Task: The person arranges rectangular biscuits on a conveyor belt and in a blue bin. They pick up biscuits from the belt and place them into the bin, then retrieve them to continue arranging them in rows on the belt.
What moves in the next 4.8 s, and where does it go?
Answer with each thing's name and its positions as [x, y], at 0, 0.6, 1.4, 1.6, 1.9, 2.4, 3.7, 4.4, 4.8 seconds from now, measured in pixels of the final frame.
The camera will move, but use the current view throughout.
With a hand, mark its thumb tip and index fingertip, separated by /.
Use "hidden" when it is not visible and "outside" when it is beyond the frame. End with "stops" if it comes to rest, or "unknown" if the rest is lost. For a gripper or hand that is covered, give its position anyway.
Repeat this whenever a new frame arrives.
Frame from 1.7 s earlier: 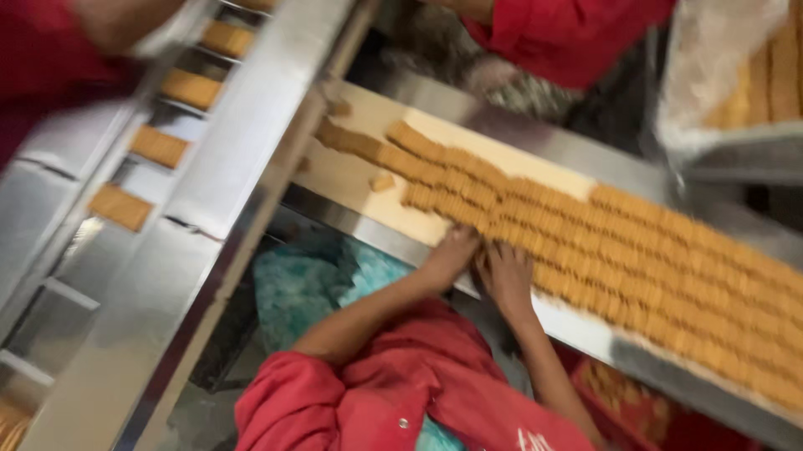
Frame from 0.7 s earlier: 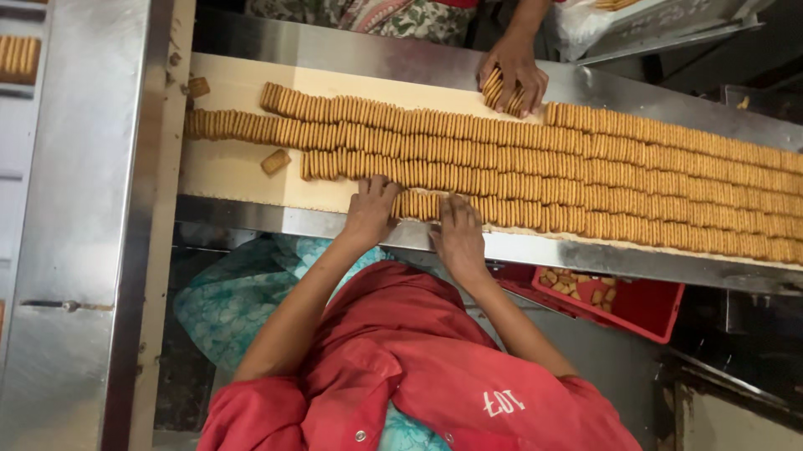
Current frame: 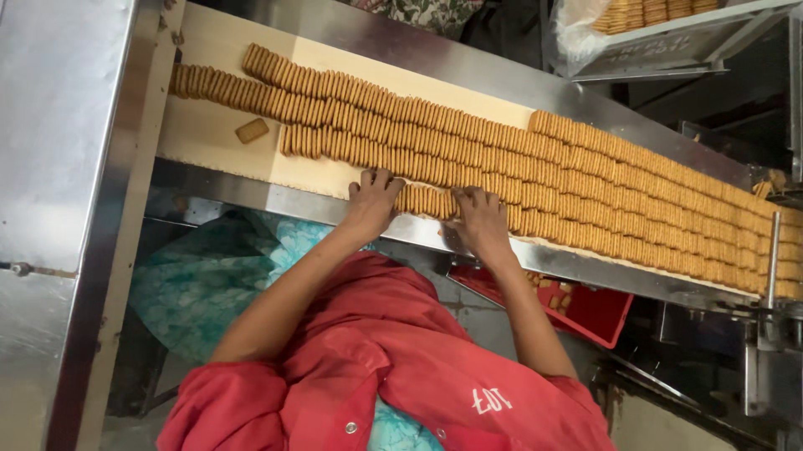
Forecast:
stack of rectangular biscuits: [425, 200] [411, 207] outside outside outside outside hidden hidden hidden
stack of rectangular biscuits: hidden hidden hidden hidden hidden hidden [279, 180] [263, 196] [241, 216]
left hand: [394, 214]/[401, 184] [401, 220]/[394, 194] outside outside outside outside [247, 209]/[237, 174] [242, 214]/[233, 177] [263, 218]/[233, 183]
right hand: [449, 224]/[458, 189] [409, 229]/[425, 190] outside outside outside outside [311, 171]/[310, 143] [291, 219]/[281, 175] [231, 241]/[216, 199]

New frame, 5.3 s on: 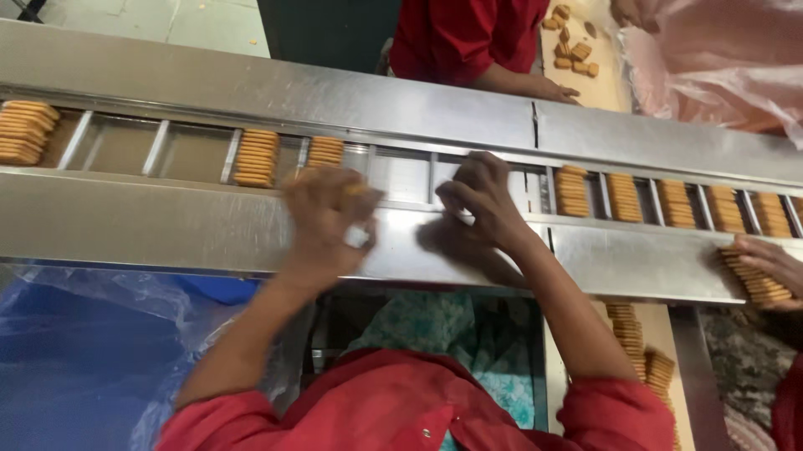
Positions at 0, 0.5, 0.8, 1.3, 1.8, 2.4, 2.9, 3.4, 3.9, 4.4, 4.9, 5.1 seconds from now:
stack of rectangular biscuits: [329, 192] [321, 144] [349, 163] hidden hidden hidden hidden hidden hidden hidden hidden hidden
stack of rectangular biscuits: hidden hidden hidden outside outside outside [637, 437] [368, 164] [440, 197] hidden hidden hidden
stack of rectangular biscuits: hidden hidden hidden hidden hidden hidden hidden hidden hidden [641, 393] [601, 388] [589, 358]
left hand: [370, 223]/[379, 198] [331, 179]/[344, 162] [386, 141]/[385, 151] [588, 427]/[620, 423] [588, 429]/[618, 405] [603, 430]/[617, 417] [618, 449]/[640, 416] [399, 196]/[408, 173] [476, 197]/[475, 191] [639, 377]/[665, 367] [576, 353]/[593, 352] [572, 340]/[587, 333]
right hand: [447, 218]/[446, 194] [511, 184]/[511, 178] [540, 258]/[537, 251] [569, 444]/[595, 434] outside outside [607, 436]/[645, 428] [450, 207]/[447, 185] [572, 243]/[572, 241] [589, 418]/[641, 420] [590, 419]/[633, 416] [580, 390]/[624, 376]

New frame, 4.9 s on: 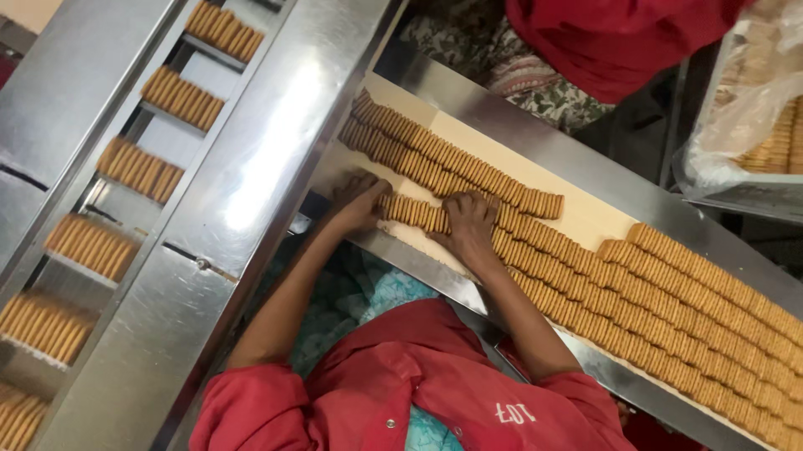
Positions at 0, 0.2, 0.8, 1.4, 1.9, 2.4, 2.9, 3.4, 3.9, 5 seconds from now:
stack of rectangular biscuits: [414, 213] [388, 205] [351, 235] outside [1, 439] hidden hidden hidden hidden hidden
stack of rectangular biscuits: hidden hidden hidden hidden hidden [508, 258] [516, 276] [488, 273] [256, 324] hidden
left hand: [379, 212]/[386, 196] [370, 205]/[372, 185] [355, 256]/[333, 221] outside [12, 375]/[8, 360] [464, 283]/[474, 249] [474, 281]/[490, 256] [483, 291]/[482, 259] [263, 362]/[221, 334] [222, 422]/[224, 394]
right hand: [430, 242]/[445, 205] [403, 237]/[411, 192] [353, 257]/[349, 218] [112, 310]/[105, 291] [229, 296]/[222, 292] [505, 298]/[549, 259] [527, 304]/[547, 278] [480, 292]/[494, 257] [270, 351]/[231, 333] [357, 325]/[350, 292]

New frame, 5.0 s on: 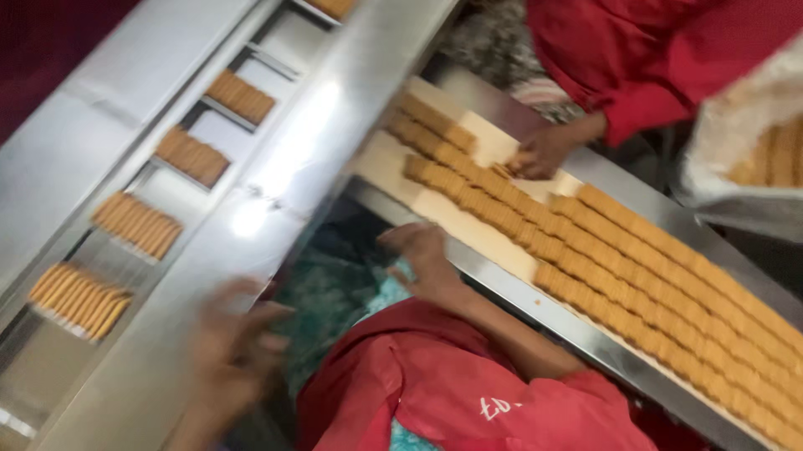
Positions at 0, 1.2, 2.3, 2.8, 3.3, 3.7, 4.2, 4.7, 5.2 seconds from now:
stack of rectangular biscuits: [439, 179] [429, 208] [55, 378] hidden hidden hidden hidden hidden hidden
stack of rectangular biscuits: hidden hidden hidden [575, 257] [577, 271] [546, 259] [524, 262] [507, 249] [370, 312]
left hand: [276, 337]/[280, 308] [426, 223]/[416, 196] [123, 357]/[113, 349] [394, 227]/[397, 204] [529, 277]/[549, 248] [503, 270]/[517, 235] [501, 276]/[506, 247] [517, 263]/[509, 232] [376, 310]/[343, 281]
right hand: [391, 272]/[385, 240] [428, 227]/[432, 194] [100, 319]/[98, 305] [471, 272]/[487, 232] [576, 296]/[601, 272] [555, 289]/[567, 260] [525, 283]/[543, 247] [515, 268]/[517, 235] [399, 299]/[382, 255]

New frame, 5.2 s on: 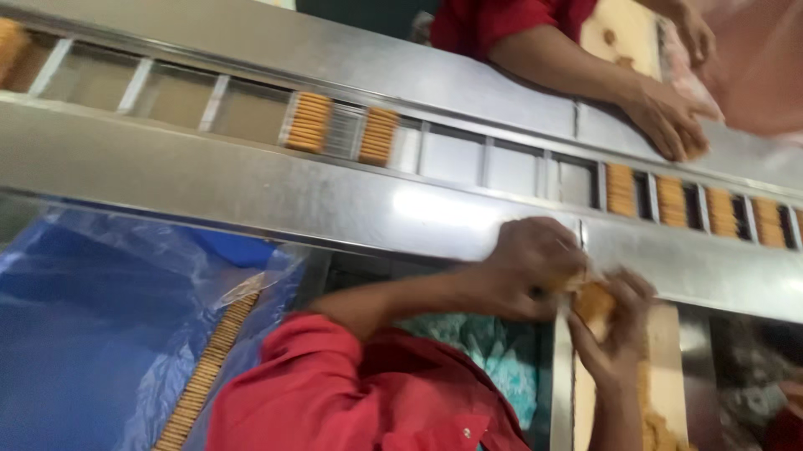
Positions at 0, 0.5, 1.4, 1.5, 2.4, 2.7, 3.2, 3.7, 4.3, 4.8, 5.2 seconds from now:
stack of rectangular biscuits: [585, 293] [214, 78] [500, 175] hidden hidden hidden hidden hidden hidden hidden hidden
stack of rectangular biscuits: hidden hidden hidden hidden [559, 336] [561, 337] [375, 151] [68, 83] [219, 90] [282, 114] hidden
left hand: [557, 302]/[577, 264] [261, 130]/[265, 88] [493, 195]/[507, 180] [533, 240]/[549, 229] [534, 329]/[565, 314] [555, 357]/[567, 336] [414, 186]/[426, 156] [113, 113]/[96, 80] [236, 114]/[235, 103] [331, 63]/[342, 80] [576, 412]/[596, 408]
right hand: [563, 317]/[602, 285] [323, 164]/[304, 127] [511, 178]/[511, 160] [533, 218]/[550, 192] [550, 364]/[588, 352] [558, 344]/[583, 331] [448, 203]/[455, 173] [381, 108]/[385, 106] [545, 211]/[546, 205] [536, 256]/[537, 249] [527, 418]/[574, 413]

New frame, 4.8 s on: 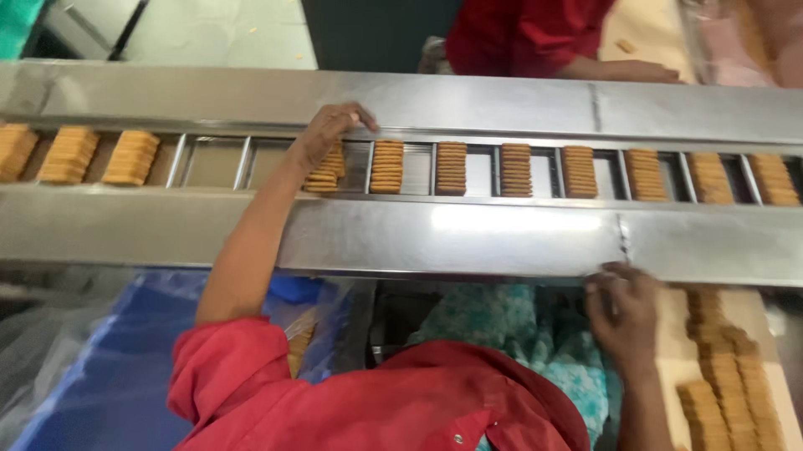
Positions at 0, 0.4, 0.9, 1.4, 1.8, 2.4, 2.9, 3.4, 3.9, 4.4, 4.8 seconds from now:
stack of rectangular biscuits: hidden outside outside outside outside [533, 307] [236, 115] [367, 187] hidden hidden hidden
stack of rectangular biscuits: hidden hidden hidden hidden hidden hidden hidden hidden [708, 401] [654, 409] [631, 376]
left hand: [364, 115]/[376, 127] outside/[680, 450] outside/[663, 436] [645, 435]/[672, 445] outside/[652, 450] [524, 307]/[540, 277] [284, 148]/[278, 119] [392, 199]/[387, 191] [608, 397]/[647, 392] [602, 383]/[637, 364] [611, 372]/[624, 345]
right hand: [593, 287]/[594, 280] outside/[654, 448] outside outside outside [549, 332]/[571, 305] [339, 218]/[331, 204] [500, 232]/[492, 226] [629, 444]/outside [625, 429]/[671, 434] [610, 384]/[644, 372]

